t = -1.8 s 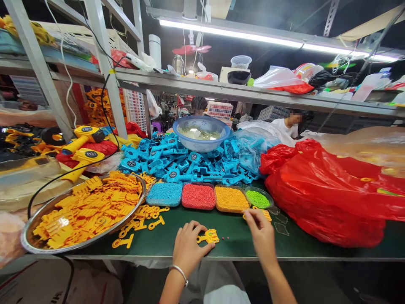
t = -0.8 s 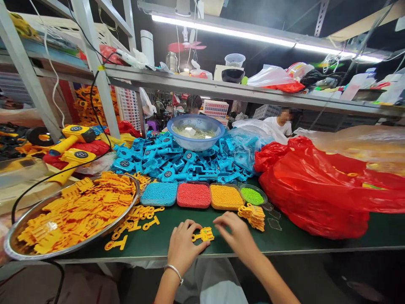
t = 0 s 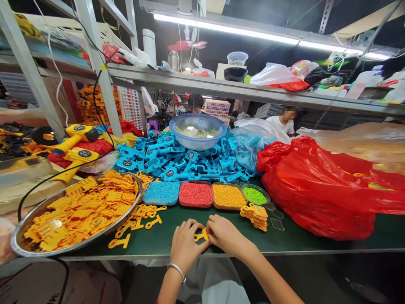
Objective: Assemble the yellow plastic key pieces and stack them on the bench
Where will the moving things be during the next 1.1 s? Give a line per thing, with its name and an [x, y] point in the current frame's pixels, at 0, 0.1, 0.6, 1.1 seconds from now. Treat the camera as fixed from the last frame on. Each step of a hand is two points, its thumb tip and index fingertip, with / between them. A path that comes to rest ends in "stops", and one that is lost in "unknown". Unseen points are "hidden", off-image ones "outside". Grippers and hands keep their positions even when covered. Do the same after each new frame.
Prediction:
right hand: [211, 231]/[209, 235] [213, 227]/[211, 230] [231, 215]/[227, 216] [226, 197]/[226, 199]

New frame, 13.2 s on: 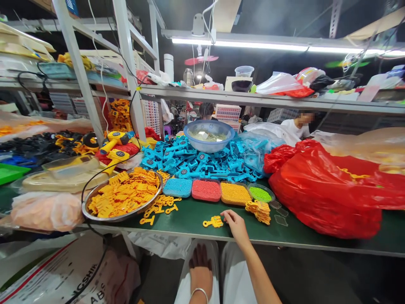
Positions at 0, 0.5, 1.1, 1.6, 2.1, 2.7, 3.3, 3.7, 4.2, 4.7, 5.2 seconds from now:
yellow plastic key assembly: [215, 222] [213, 219] [215, 217] [215, 219] [215, 218] [215, 214] stops
clear plastic cover: [281, 220] [281, 220] [281, 220] [281, 220] [281, 220] [281, 220] [281, 220] [280, 235] [231, 222] [219, 218] [215, 217]
right hand: [224, 211]/[221, 215] [218, 220]/[212, 213] [217, 222]/[211, 212] [215, 221]/[211, 213] [215, 221]/[212, 213] [216, 218]/[216, 207] [284, 225]/[283, 216] [283, 243]/[280, 236] [235, 216]/[233, 209] [220, 218]/[217, 210] [217, 216]/[213, 209]

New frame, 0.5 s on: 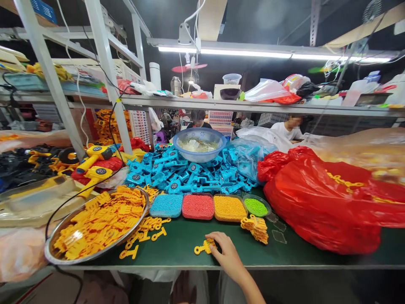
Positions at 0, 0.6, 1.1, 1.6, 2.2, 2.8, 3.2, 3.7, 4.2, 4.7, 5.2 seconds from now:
yellow plastic key assembly: [206, 247] [207, 245] [208, 245] [208, 244] [208, 239] stops
clear plastic cover: [279, 236] [279, 236] [279, 236] [279, 236] [279, 236] [279, 236] [280, 256] [227, 244] [213, 241] [208, 240] hidden
right hand: [212, 247]/[205, 238] [211, 251]/[203, 238] [208, 249]/[204, 238] [208, 248]/[205, 237] [209, 244]/[209, 230] [284, 247]/[282, 235] [284, 269]/[280, 260] [230, 239]/[228, 230] [214, 244]/[210, 234] [210, 242]/[205, 232] [209, 241]/[204, 233]

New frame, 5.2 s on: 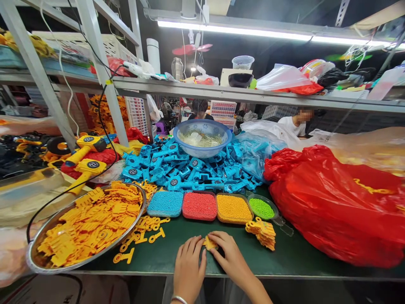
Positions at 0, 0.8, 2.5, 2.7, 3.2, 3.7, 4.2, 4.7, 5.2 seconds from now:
yellow plastic key assembly: [209, 244] [210, 244] [226, 270] [262, 227] stops
yellow T-shaped key handle: hidden hidden hidden hidden hidden [155, 240] [155, 240] [155, 240] [179, 247]
left hand: [201, 250]/[205, 241] [200, 250]/[205, 242] [219, 277]/[219, 258] [203, 261]/[204, 242] [205, 265]/[206, 250] [110, 210]/[107, 204] [130, 215]/[132, 211] [178, 251]/[180, 226] [176, 251]/[182, 246]
right hand: [212, 247]/[207, 237] [213, 248]/[207, 239] [248, 271]/[240, 257] [276, 239]/[271, 229] [277, 246]/[269, 235] [236, 263]/[231, 252] [234, 264]/[229, 252] [234, 265]/[229, 252] [194, 266]/[192, 252]

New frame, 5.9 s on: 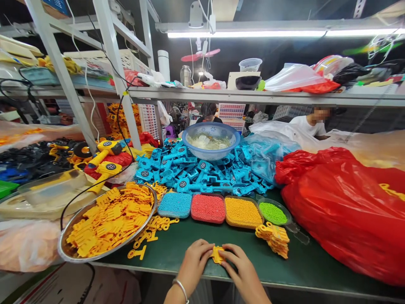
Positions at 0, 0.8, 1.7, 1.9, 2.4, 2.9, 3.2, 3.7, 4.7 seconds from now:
left hand: [212, 249]/[218, 249] [213, 267]/[214, 257] [214, 264]/[210, 260] [214, 263]/[210, 259] [214, 261]/[211, 257] stops
right hand: [223, 260]/[217, 253] [208, 230]/[203, 233] [201, 216]/[201, 220] [214, 240]/[215, 246] [213, 246]/[210, 249] [213, 249]/[207, 248] [218, 243]/[213, 245] [188, 203]/[185, 201] [216, 219]/[215, 220]

